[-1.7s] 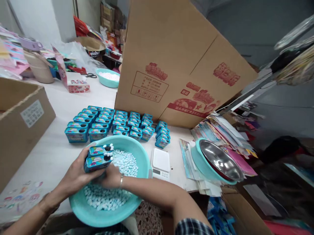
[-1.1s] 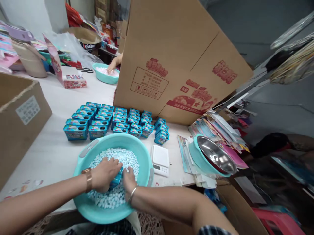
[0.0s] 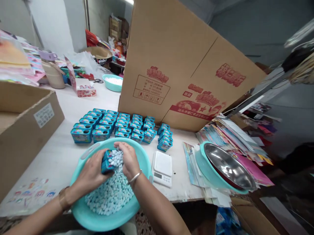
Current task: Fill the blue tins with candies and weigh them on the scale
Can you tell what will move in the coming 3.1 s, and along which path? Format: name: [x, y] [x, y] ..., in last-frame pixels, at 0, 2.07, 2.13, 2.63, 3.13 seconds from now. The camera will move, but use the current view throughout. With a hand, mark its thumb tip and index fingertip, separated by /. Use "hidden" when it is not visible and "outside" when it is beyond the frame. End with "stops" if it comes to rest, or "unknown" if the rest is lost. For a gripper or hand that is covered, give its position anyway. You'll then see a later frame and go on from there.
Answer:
pair of blue candy tins: [109, 161] [95, 171] [94, 171] [94, 162] [113, 167]
left hand: [111, 169]/[108, 152] [97, 180]/[96, 153] [97, 180]/[96, 153] [99, 171]/[93, 151] [109, 176]/[109, 157]
right hand: [118, 143]/[115, 146] [113, 170]/[111, 164] [106, 178]/[108, 169] unknown

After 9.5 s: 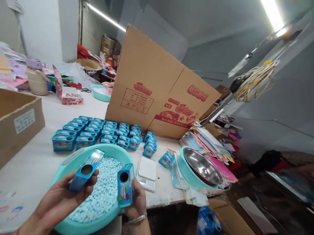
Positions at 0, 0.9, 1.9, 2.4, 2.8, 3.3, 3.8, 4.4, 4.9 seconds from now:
blue candy tin: [86, 170] [109, 162] [79, 151] [95, 181] [97, 172] [100, 159] [92, 163] [91, 163] [86, 156]
blue candy tin: [125, 185] [98, 178] [80, 162] [94, 189] [96, 180] [98, 168] [87, 174] [88, 173] [83, 166]
left hand: [83, 176]/[93, 168] [96, 174]/[90, 155] [88, 164]/[79, 151] [81, 192]/[97, 180] [83, 183]/[97, 170] [101, 171]/[97, 155] [91, 177]/[94, 161] [91, 175]/[91, 159] [89, 167]/[85, 154]
right hand: [130, 180]/[126, 176] [116, 176]/[122, 161] [62, 199]/[62, 193] [116, 171]/[121, 169] [108, 156]/[104, 164] [113, 146]/[107, 154] [109, 152]/[98, 155] [84, 198]/[89, 188] unknown

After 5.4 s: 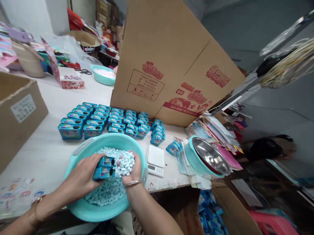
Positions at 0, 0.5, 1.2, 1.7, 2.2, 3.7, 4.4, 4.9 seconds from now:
blue candy tin: [106, 162] [109, 161] [111, 164] [97, 150] [96, 148] [111, 160] [106, 164] [102, 163]
blue candy tin: [104, 173] [108, 173] [109, 175] [96, 159] [97, 157] [109, 171] [98, 177] [97, 174]
left hand: [101, 175]/[106, 157] [108, 171]/[109, 155] [107, 175]/[112, 158] [102, 160]/[94, 146] [103, 157]/[94, 144] [110, 176]/[112, 156] [102, 186]/[104, 155] [92, 173]/[99, 156]

